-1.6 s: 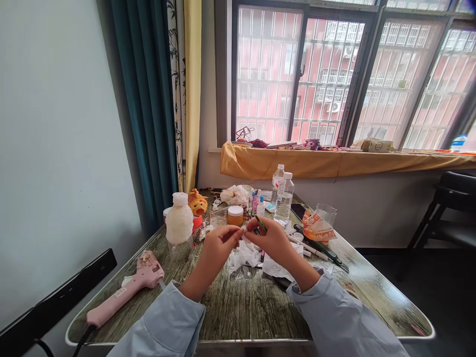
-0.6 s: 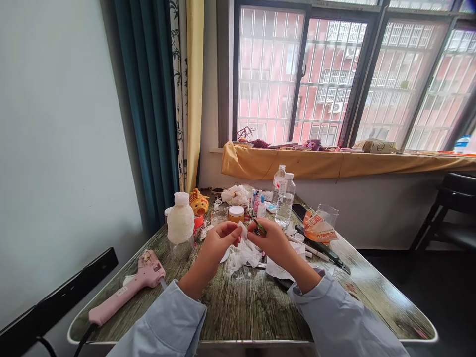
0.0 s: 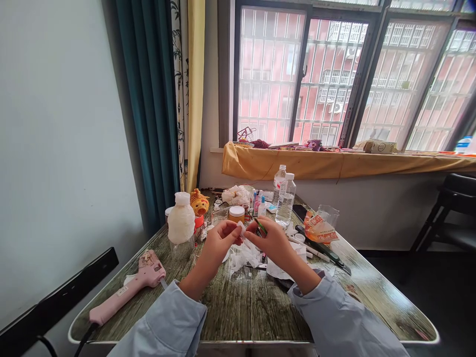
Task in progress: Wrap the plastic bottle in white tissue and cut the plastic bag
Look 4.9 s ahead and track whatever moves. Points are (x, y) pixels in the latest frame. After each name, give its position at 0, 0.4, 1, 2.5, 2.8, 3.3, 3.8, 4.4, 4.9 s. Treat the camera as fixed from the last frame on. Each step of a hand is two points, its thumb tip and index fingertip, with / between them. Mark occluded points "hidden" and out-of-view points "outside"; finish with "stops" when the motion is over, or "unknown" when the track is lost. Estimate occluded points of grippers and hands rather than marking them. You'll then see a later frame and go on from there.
green paintbrush: (259, 225) (258, 225) (260, 224) (257, 225) (253, 230) (247, 224) (289, 221) (288, 206) (236, 234)
small piece of white tissue: (242, 231) (243, 231) (245, 230) (243, 230) (242, 231) (237, 227) (221, 220) (224, 220) (217, 219)
left hand: (245, 227)/(240, 230) (246, 230)/(245, 229) (243, 226)/(248, 231) (242, 228)/(242, 231) (243, 229)/(239, 229) (239, 225)/(235, 227) (222, 215)/(219, 217) (224, 214)/(220, 217) (215, 214)/(213, 216)
right hand: (247, 231)/(249, 236) (247, 231)/(250, 238) (249, 230)/(253, 237) (247, 231)/(250, 238) (246, 233)/(251, 242) (239, 229)/(243, 237) (290, 192)/(278, 205) (297, 188)/(290, 204) (232, 224)/(237, 235)

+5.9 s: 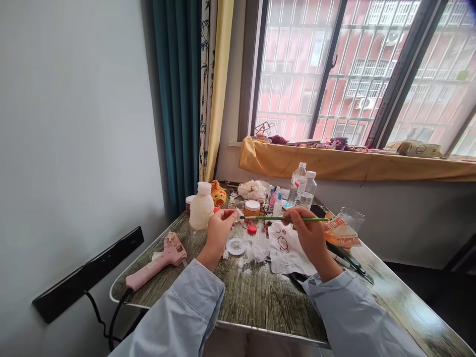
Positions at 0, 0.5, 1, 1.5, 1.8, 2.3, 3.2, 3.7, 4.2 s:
green paintbrush: (283, 219) (282, 220) (285, 216) (287, 215) (284, 217) (283, 218) (259, 237) (287, 223) (273, 230)
right hand: (291, 210)/(286, 219) (292, 212)/(285, 219) (294, 209)/(287, 216) (300, 205)/(293, 214) (297, 205)/(291, 216) (302, 204)/(294, 219) (258, 229)/(257, 238) (292, 216)/(284, 226) (276, 227)/(271, 233)

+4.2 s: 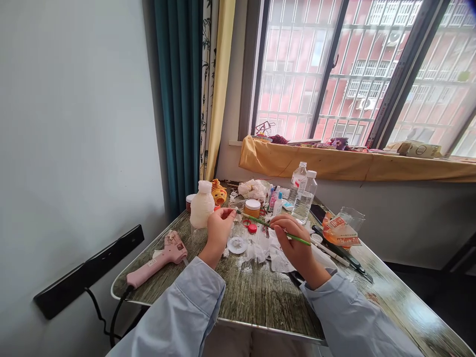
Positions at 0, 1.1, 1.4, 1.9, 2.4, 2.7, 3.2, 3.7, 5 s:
green paintbrush: (274, 228) (281, 228) (279, 232) (276, 239) (275, 240) (270, 244) (268, 246) (274, 242) (273, 238)
right hand: (277, 225)/(272, 231) (285, 226)/(278, 231) (285, 232)/(276, 236) (278, 239)/(269, 242) (274, 243)/(268, 244) (268, 244)/(261, 249) (265, 243)/(258, 244) (275, 239)/(272, 242) (273, 233)/(270, 231)

